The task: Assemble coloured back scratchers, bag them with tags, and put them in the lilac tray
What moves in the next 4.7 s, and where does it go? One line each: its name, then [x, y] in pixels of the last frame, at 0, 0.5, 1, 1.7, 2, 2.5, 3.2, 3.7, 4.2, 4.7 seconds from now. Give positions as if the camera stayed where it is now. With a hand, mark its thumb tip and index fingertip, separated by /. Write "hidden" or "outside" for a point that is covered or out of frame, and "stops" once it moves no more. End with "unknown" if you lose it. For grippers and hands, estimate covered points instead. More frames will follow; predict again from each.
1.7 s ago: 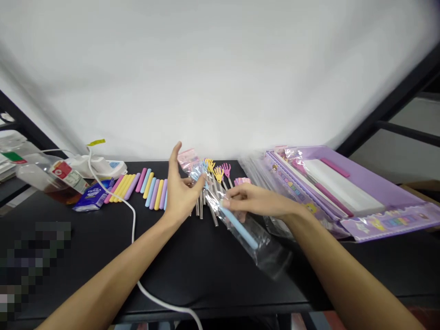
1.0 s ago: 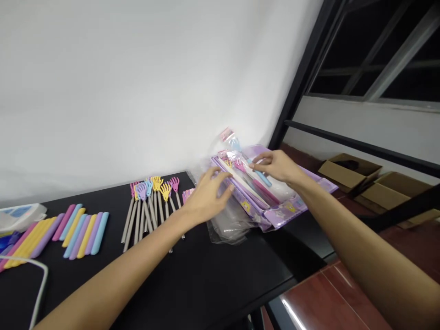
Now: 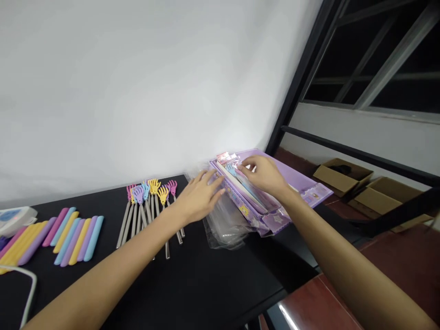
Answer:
light blue handle grip: [93, 238] [93, 238] [93, 238] [102, 236] [105, 233] [109, 223] [110, 226] [112, 228] [110, 232] [102, 226]
telescopic metal rod with blue claw: hidden hidden hidden hidden [145, 216] [148, 204] [174, 198] [174, 202] [172, 206] [162, 198]
left hand: [223, 191]/[224, 177] [133, 200]/[142, 194] [95, 219]/[109, 215] [110, 228]/[113, 220] [112, 224]/[116, 214] [119, 222]/[126, 220] [134, 220]/[145, 204] [135, 221]/[142, 213] [133, 226]/[139, 220] [125, 221]/[130, 213]
right hand: [237, 168]/[237, 172] [161, 177]/[159, 176] [157, 217]/[156, 215] [153, 223]/[151, 219] [151, 222]/[149, 217] [154, 212]/[152, 204] [167, 178]/[168, 198] [165, 185]/[165, 201] [161, 188]/[162, 206] [167, 184]/[184, 189]

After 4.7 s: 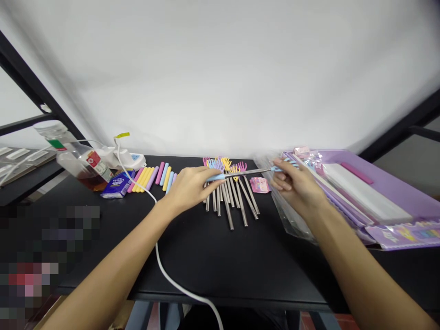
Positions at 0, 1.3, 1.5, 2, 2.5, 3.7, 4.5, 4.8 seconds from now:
light blue handle grip: [212, 179] [209, 179] [212, 178] [221, 177] [222, 184] [221, 188] [218, 193] [215, 188]
telescopic metal rod with blue claw: [256, 171] [247, 183] [250, 179] [257, 180] [260, 182] [251, 186] [248, 189] [244, 181]
left hand: [223, 181]/[222, 176] [217, 178]/[219, 180] [217, 180]/[217, 174] [216, 179]/[225, 176] [223, 185]/[222, 190] [228, 191]/[225, 191] [236, 193]/[232, 188] [237, 187]/[233, 186]
right hand: [270, 160]/[280, 169] [251, 180]/[261, 187] [256, 178]/[265, 183] [257, 179]/[269, 184] [265, 181]/[274, 185] [253, 186]/[264, 189] [242, 190]/[249, 181] [245, 181]/[247, 176]

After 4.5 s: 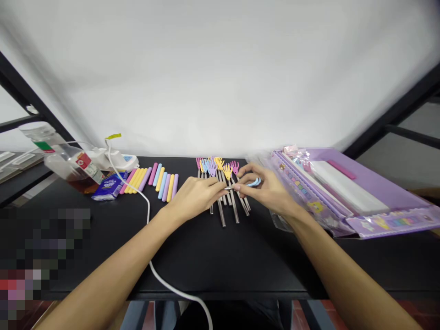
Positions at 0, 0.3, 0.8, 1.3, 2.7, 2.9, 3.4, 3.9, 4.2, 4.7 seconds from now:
light blue handle grip: [210, 191] [206, 186] [199, 178] [178, 172] [89, 178] [96, 182] [116, 173] [160, 180] [218, 174] [234, 174]
telescopic metal rod with blue claw: [239, 186] [235, 178] [253, 166] [247, 165] [210, 167] [215, 168] [231, 166] [245, 171] [259, 167] [269, 168]
left hand: [227, 190]/[223, 186] [228, 184]/[224, 184] [219, 176]/[217, 174] [220, 171]/[218, 169] [217, 168]/[219, 163] [219, 169]/[218, 168] [218, 172]/[213, 171] [216, 173]/[210, 171] [225, 175]/[217, 174] [231, 180]/[228, 172]
right hand: [233, 187]/[239, 179] [235, 179]/[238, 173] [260, 157]/[258, 165] [263, 155]/[258, 162] [315, 137]/[302, 157] [322, 136]/[308, 158] [339, 142]/[318, 159] [312, 145]/[295, 162] [290, 146]/[273, 164] [272, 153]/[254, 169]

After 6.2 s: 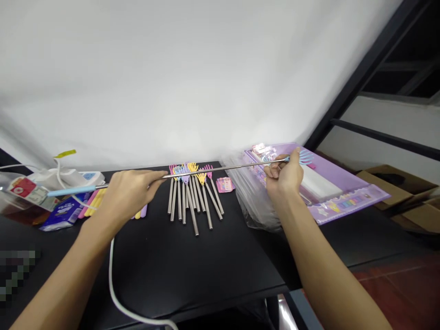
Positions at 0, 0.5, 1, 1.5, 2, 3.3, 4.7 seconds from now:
light blue handle grip: [72, 191] [81, 198] [133, 192] [187, 185] [179, 197] [191, 192] [229, 186]
telescopic metal rod with blue claw: [206, 171] [214, 176] [218, 174] [218, 174] [208, 182] [209, 164] [207, 155]
left hand: [166, 178]/[168, 174] [185, 183]/[184, 180] [184, 185]/[178, 184] [192, 189]/[182, 189] [190, 195]/[187, 190] [204, 184]/[206, 191] [182, 176]/[169, 163]
right hand: [299, 148]/[281, 159] [303, 145]/[287, 158] [272, 146]/[259, 163] [225, 157]/[223, 170] [213, 171]/[214, 173] [245, 167]/[240, 165] [216, 184]/[211, 184]

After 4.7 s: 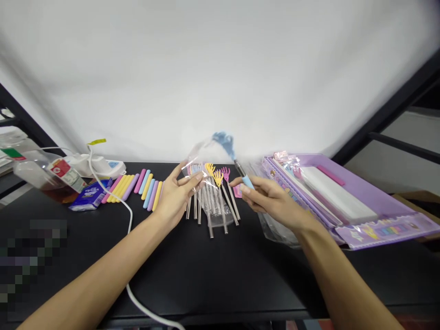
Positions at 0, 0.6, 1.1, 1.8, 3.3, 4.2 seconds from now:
light blue handle grip: [253, 191] [271, 200] [272, 192] [265, 195] [219, 192] [211, 189]
telescopic metal rod with blue claw: [232, 157] [230, 201] [234, 188] [229, 188] [186, 165] [194, 160]
clear plastic bag: [206, 183] [172, 158] [175, 175] [178, 176] [187, 169] [202, 176]
left hand: [203, 175]/[189, 160] [190, 165]/[185, 167] [202, 175]/[194, 170] [204, 174]/[200, 171] [225, 191]/[219, 178] [221, 187]/[217, 175]
right hand: [240, 187]/[233, 186] [258, 202]/[258, 200] [259, 196]/[259, 192] [256, 193]/[262, 207] [229, 212]/[246, 197] [223, 208]/[224, 208]

